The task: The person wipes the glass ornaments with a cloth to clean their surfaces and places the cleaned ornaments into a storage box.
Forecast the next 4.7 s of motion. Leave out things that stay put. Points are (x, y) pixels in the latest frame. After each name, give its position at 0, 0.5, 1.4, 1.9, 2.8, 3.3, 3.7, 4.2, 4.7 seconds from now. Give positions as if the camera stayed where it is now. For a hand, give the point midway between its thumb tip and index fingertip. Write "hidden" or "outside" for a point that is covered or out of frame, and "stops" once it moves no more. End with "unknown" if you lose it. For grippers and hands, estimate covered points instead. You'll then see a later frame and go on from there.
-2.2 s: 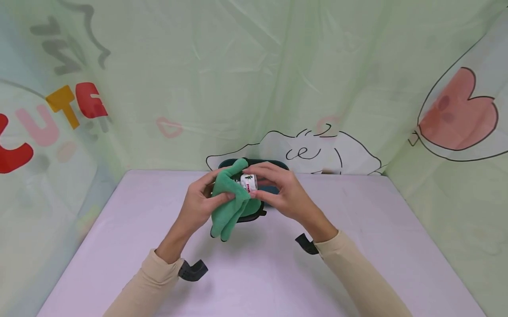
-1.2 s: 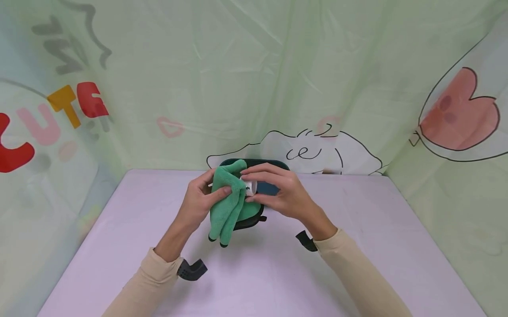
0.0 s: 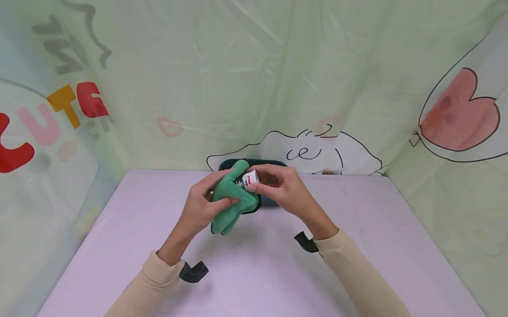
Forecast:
left hand: (248, 185) (245, 183) (245, 181) (244, 183) (236, 175) (236, 173) (240, 179) stops

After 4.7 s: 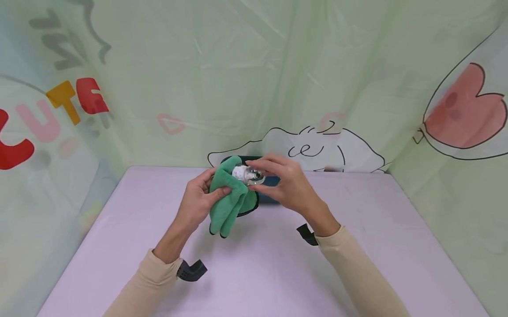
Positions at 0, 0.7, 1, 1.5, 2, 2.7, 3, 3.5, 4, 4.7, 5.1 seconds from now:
green cloth with black trim: (230, 195) (228, 188) (231, 191) (235, 199) (234, 198) (228, 194) (232, 199) (230, 207) (214, 215) (198, 222) (189, 224)
glass snow globe with white base: (248, 175) (251, 183) (250, 181) (250, 175) (248, 176) (248, 185) (250, 179) (249, 173) (254, 167) (258, 169) (259, 175)
left hand: (241, 179) (240, 172) (244, 176) (246, 184) (245, 180) (238, 173) (243, 179) (240, 187) (226, 194) (210, 201) (203, 203)
right hand: (261, 178) (261, 187) (260, 185) (262, 178) (261, 179) (259, 187) (260, 183) (260, 172) (264, 164) (267, 165) (268, 170)

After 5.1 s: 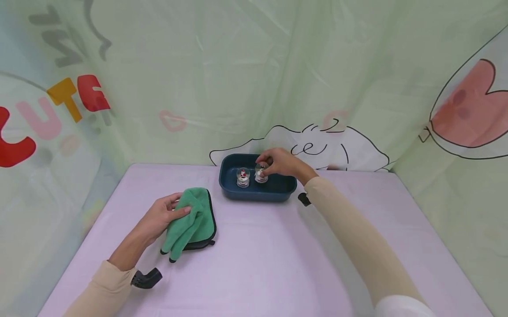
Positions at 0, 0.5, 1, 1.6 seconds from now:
green cloth with black trim: (190, 223) (179, 227) (176, 231) (174, 234)
left hand: (205, 201) (194, 205) (192, 209) (191, 210)
right hand: (270, 169) (271, 173) (272, 170) (280, 166)

